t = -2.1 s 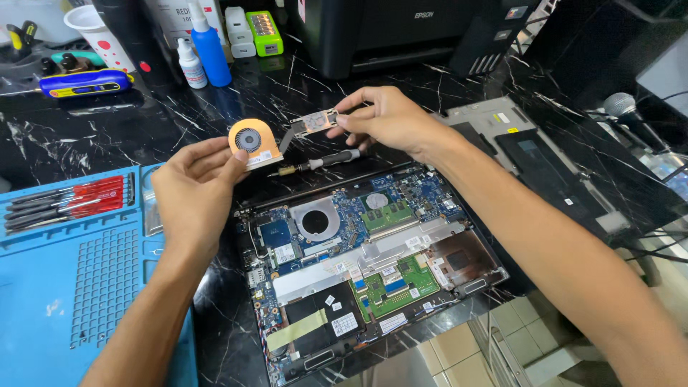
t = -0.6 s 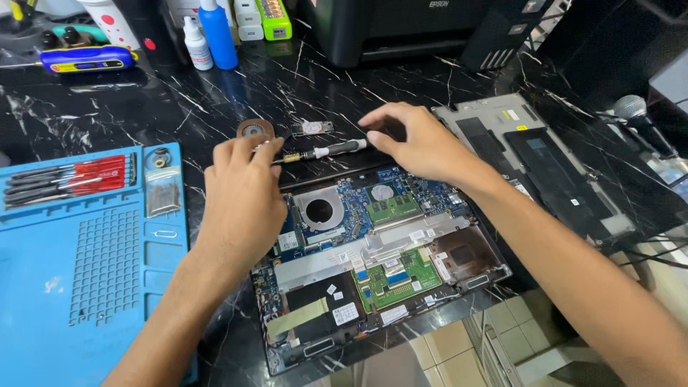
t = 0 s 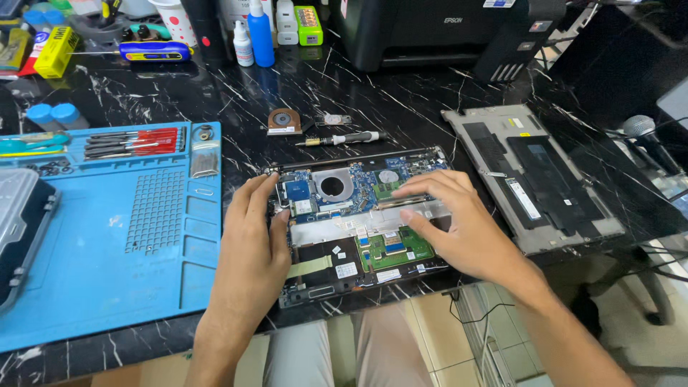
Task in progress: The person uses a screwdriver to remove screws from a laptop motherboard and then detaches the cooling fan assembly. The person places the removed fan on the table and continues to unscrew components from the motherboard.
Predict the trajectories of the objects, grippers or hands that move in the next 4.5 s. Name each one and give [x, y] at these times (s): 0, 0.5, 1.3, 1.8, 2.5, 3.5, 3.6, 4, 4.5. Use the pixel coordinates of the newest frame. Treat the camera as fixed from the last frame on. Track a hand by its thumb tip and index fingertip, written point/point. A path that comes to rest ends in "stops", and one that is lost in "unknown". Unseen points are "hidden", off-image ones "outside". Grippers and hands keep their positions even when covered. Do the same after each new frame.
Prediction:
grey and black precision screwdriver: [340, 139] [340, 139] [357, 126] [362, 194] [378, 189] [373, 206] [372, 209] [377, 209] [379, 204]
left hand: [281, 213]/[276, 177] [272, 222]/[272, 187] [264, 225]/[270, 187] [261, 225]/[259, 183] [273, 223]/[271, 186] [276, 237]/[261, 195] [293, 245]/[260, 197] [296, 240]/[250, 196] [299, 253]/[258, 190]
right hand: [403, 215]/[394, 198] [396, 138]/[391, 125] [376, 126]/[373, 121] [383, 201]/[386, 189] [393, 203]/[394, 189] [392, 215]/[404, 202] [393, 214]/[403, 203] [394, 215]/[406, 206] [400, 210]/[415, 196]

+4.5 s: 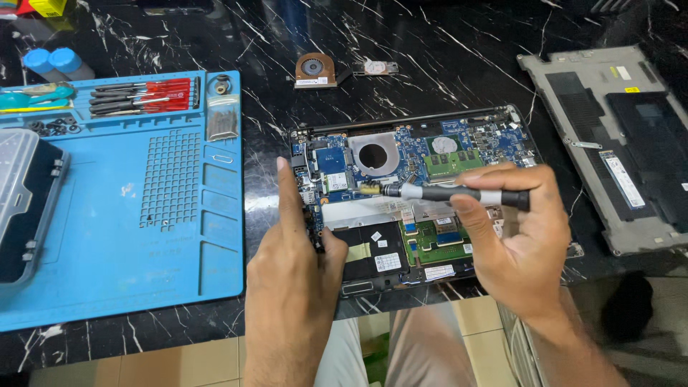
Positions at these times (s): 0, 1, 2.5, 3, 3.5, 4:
grey and black precision screwdriver: [433, 193] [353, 155] [284, 132] [274, 145] [281, 148] [287, 149]
left hand: [325, 240]/[277, 163] [316, 231]/[287, 182] [312, 233]/[269, 178] stops
right hand: [460, 200]/[482, 182] [367, 143]/[386, 131] [308, 132]/[289, 117] [311, 160]/[271, 114] [320, 150]/[270, 112] [316, 152]/[283, 127]

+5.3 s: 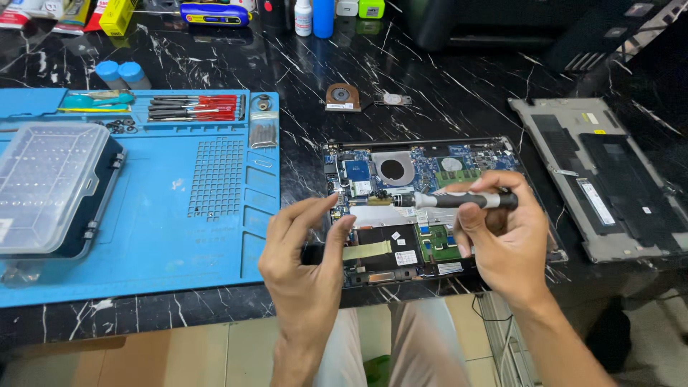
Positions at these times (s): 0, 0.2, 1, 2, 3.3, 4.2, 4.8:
grey and black precision screwdriver: [435, 200] [434, 207] [427, 218] [424, 231] [412, 153] [372, 146] [371, 145]
left hand: [347, 216]/[337, 199] [345, 222]/[339, 210] [340, 227]/[343, 218] [363, 242]/[376, 228] [350, 197]/[350, 176] stops
right hand: [465, 204]/[478, 194] [466, 213]/[480, 199] [458, 225]/[472, 214] [444, 234]/[465, 224] [415, 145]/[437, 125] [350, 125]/[364, 118] [345, 136]/[372, 126]

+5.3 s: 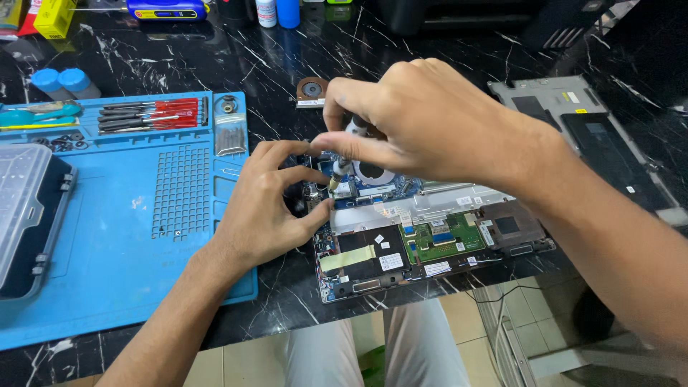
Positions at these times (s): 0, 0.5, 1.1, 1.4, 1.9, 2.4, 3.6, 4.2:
grey and black precision screwdriver: [347, 151] [354, 145] [372, 142] [412, 139] [445, 178] [467, 209] [450, 269] [426, 254]
left hand: [332, 202]/[330, 182] [332, 201]/[330, 183] [331, 199]/[328, 182] [330, 200]/[326, 184] [330, 201]/[331, 172] [375, 215]/[378, 213] [397, 276]/[399, 256] [386, 263]/[386, 245]
right hand: [321, 146]/[345, 127] [330, 152]/[354, 121] [385, 132]/[384, 124] [445, 130]/[450, 118] [498, 181]/[503, 178] [517, 211]/[523, 208] [503, 282]/[494, 275] [468, 261]/[454, 242]

